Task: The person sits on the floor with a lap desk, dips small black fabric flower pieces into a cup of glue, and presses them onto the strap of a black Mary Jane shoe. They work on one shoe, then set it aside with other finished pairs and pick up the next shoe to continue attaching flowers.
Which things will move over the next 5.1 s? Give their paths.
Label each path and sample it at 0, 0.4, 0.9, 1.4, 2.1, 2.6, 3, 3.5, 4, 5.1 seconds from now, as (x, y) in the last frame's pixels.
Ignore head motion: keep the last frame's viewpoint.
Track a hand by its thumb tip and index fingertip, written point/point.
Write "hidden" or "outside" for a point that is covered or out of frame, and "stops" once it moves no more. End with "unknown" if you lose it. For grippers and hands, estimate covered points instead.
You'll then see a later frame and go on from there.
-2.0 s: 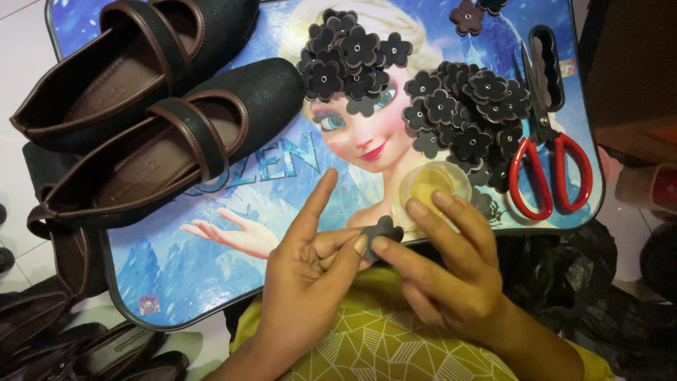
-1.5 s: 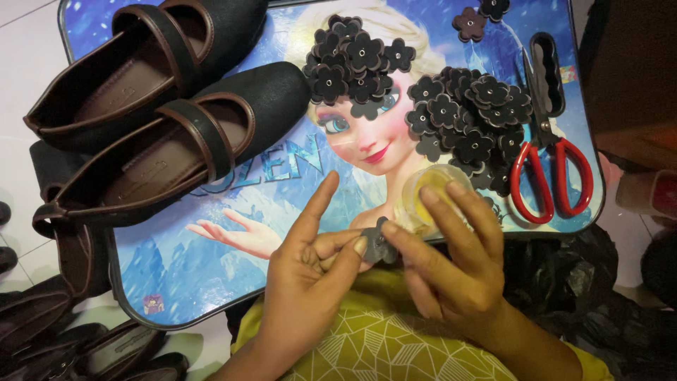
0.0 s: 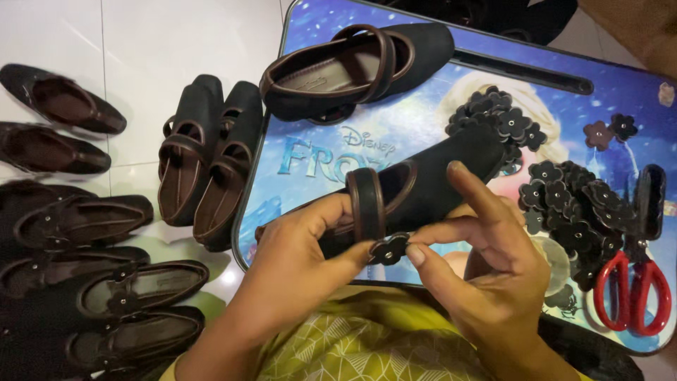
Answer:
black Mary Jane shoe: (386, 196) (380, 208) (383, 212) (390, 212) (388, 222) (388, 238) (386, 239) (403, 234) (386, 181) (362, 163)
black fabric flower: (388, 251) (378, 254) (378, 250) (384, 247) (404, 252) hidden hidden hidden (360, 148) (353, 124)
left hand: (378, 248)/(376, 210) (387, 285)/(382, 247) (382, 267)/(378, 252) (387, 254)/(381, 246) (422, 267)/(385, 243) (414, 279)/(396, 278) (423, 281)/(396, 277) (437, 253)/(404, 236) (328, 180)/(364, 170) (475, 164)/(492, 138)
right hand: (415, 258)/(461, 172) (397, 259)/(441, 178) (402, 262)/(438, 185) (404, 260)/(439, 190) (518, 318)/(621, 275) (562, 339)/(665, 311) (571, 344)/outside (594, 328)/outside (512, 308)/(539, 276) (523, 337)/(553, 318)

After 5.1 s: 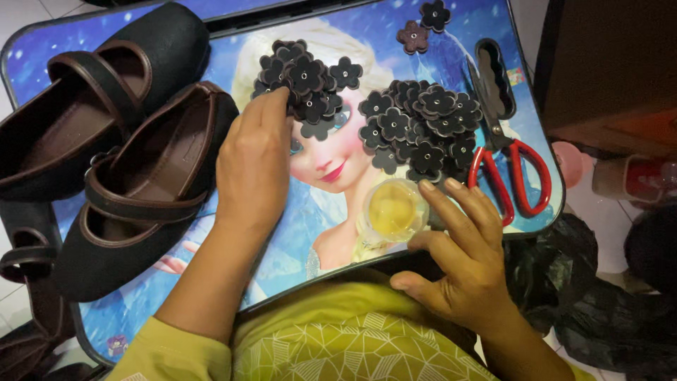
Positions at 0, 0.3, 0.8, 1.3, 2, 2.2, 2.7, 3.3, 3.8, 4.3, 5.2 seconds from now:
black Mary Jane shoe: (146, 196) (146, 196) (146, 196) (146, 196) (146, 196) (146, 196) (146, 196) (158, 242) (168, 283) (170, 282) (176, 285)
black fabric flower: (103, 159) (103, 159) (103, 159) (103, 159) (103, 159) (103, 159) (103, 159) hidden hidden hidden (159, 240)
black fabric flower: hidden (305, 156) (313, 243) (314, 253) (308, 252) (301, 262) (263, 282) (224, 279) (206, 300) (209, 296) (209, 311)
left hand: (287, 124)/(281, 90) (290, 170)/(283, 134) (293, 256)/(286, 194) (293, 261)/(277, 195) (285, 262)/(271, 201) (272, 270)/(258, 207) (216, 268)/(189, 237) (194, 286)/(171, 272) (217, 342)/(191, 297) (203, 314)/(186, 303) (213, 318)/(195, 311)
right hand: (389, 281)/(419, 242) (449, 286)/(427, 255) (349, 254)/(322, 235) (354, 266)/(320, 246) (353, 272)/(324, 252) (357, 291)/(332, 275) (293, 267)/(275, 234) (248, 271)/(216, 177) (228, 294)/(176, 214) (234, 292)/(180, 217) (227, 315)/(180, 224)

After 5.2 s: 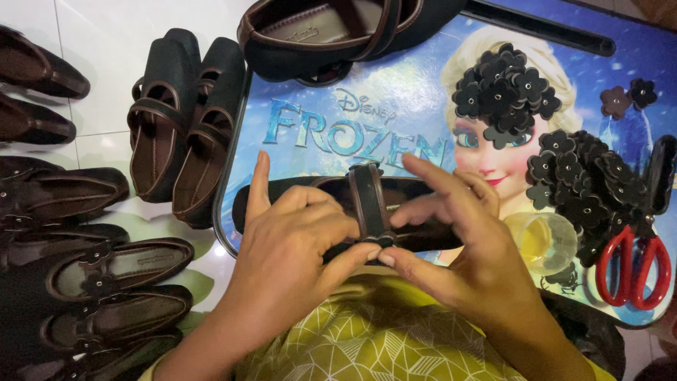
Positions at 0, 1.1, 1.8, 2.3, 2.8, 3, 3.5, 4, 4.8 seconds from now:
black Mary Jane shoe: (360, 212) (366, 188) (355, 163) (357, 169) stops
black fabric flower: (365, 166) (369, 151) (350, 126) (361, 126) stops
black fabric flower: (373, 249) (376, 225) (363, 202) (368, 211) stops
black fabric flower: hidden hidden (504, 103) (460, 279) (440, 259) (437, 256) (457, 255) (477, 271) (470, 272)
left hand: (371, 256)/(350, 242) (379, 230)/(347, 227) (364, 214)/(341, 201) (439, 278)/(444, 277) (435, 259)/(440, 236) (430, 258)/(434, 233) (445, 259)/(451, 223) (457, 283)/(465, 226) (448, 282)/(448, 211)
right hand: (384, 260)/(409, 163) (517, 222)/(651, 124) (503, 114)/(534, 34) (483, 308)/(497, 295) (493, 274)/(531, 247) (500, 278)/(536, 251) (510, 311)/(545, 292) (500, 300)/(496, 272) (494, 325)/(481, 300)

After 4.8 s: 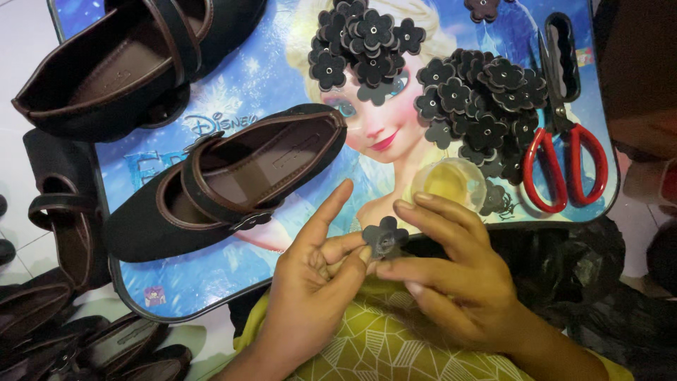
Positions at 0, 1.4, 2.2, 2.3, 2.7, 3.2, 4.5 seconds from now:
black Mary Jane shoe: (224, 184) (218, 173) (212, 177) (211, 178) (210, 179) (207, 180) (231, 182)
black fabric flower: (206, 140) (192, 117) (190, 122) (190, 123) (192, 124) (195, 126) (205, 139)
black fabric flower: (251, 221) (238, 205) (234, 207) (233, 208) (235, 210) (237, 212) (255, 219)
black fabric flower: (385, 238) (192, 177) (197, 183) (197, 184) (201, 184) (213, 184) (217, 206)
left hand: (364, 257)/(345, 184) (153, 146)/(133, 89) (205, 186)/(126, 93) (204, 187)/(128, 91) (209, 187)/(131, 96) (212, 189)/(138, 100) (207, 217)/(116, 185)
right hand: (418, 284)/(392, 266) (220, 167)/(158, 65) (220, 176)/(147, 83) (222, 181)/(154, 82) (222, 173)/(179, 63) (224, 177)/(180, 60) (416, 70)/outside

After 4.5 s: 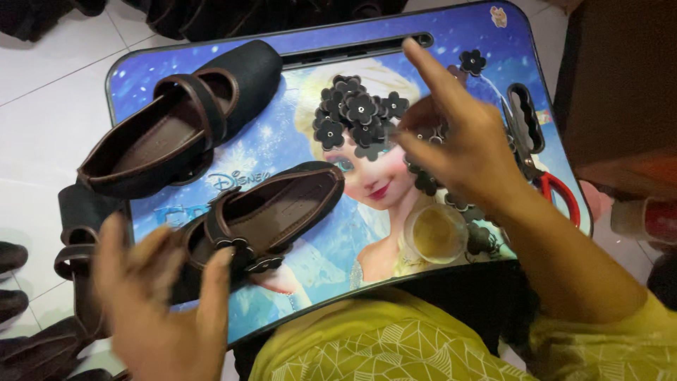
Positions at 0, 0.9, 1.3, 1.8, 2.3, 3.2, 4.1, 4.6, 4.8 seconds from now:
black fabric flower: (387, 131) (368, 269) (366, 266) (390, 270) (388, 273) (386, 280) (334, 304) (309, 294) (299, 295)
left hand: (225, 264)/(153, 238) (361, 271)/(360, 255) (361, 272)/(360, 252) (367, 281)/(368, 244) (365, 285)/(353, 232) (364, 290)/(349, 234) (298, 319)/(294, 261) (189, 214)/(161, 183) (203, 226)/(176, 186)
right hand: (400, 138)/(413, 43) (410, 276)/(433, 235) (432, 295)/(456, 258) (435, 307)/(425, 282) (419, 303)/(398, 280) (414, 310)/(393, 286) (357, 295)/(350, 282) (339, 296)/(336, 234) (325, 294)/(320, 222)

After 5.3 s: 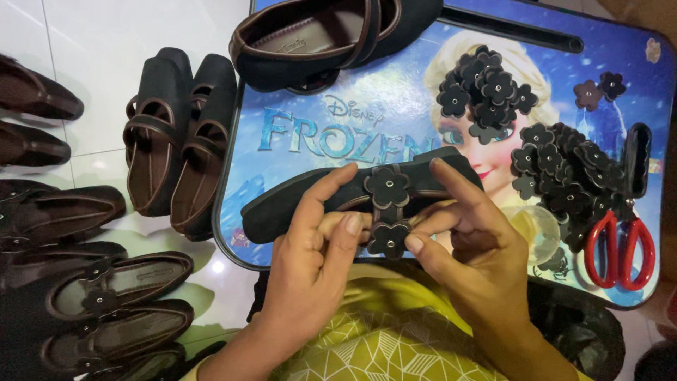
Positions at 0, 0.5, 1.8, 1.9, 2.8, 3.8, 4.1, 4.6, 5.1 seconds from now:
black fabric flower: (387, 186) (388, 189) (387, 194) (387, 194) (354, 173) stops
black fabric flower: (389, 240) (387, 233) (383, 232) (382, 231) (360, 215) (364, 216) (366, 213) stops
left hand: (356, 222)/(346, 171) (376, 241)/(349, 172) (377, 239)/(344, 180) (377, 237)/(345, 183) (339, 198)/(312, 138) (344, 204)/(309, 126) (351, 218)/(309, 125) (357, 212)/(312, 124) (356, 212)/(311, 125)
right hand: (412, 244)/(439, 168) (407, 241)/(437, 168) (386, 252)/(440, 164) (384, 252)/(439, 160) (379, 224)/(449, 130) (381, 221)/(435, 132) (379, 218)/(437, 133) (376, 214)/(434, 131) (375, 213)/(435, 131)

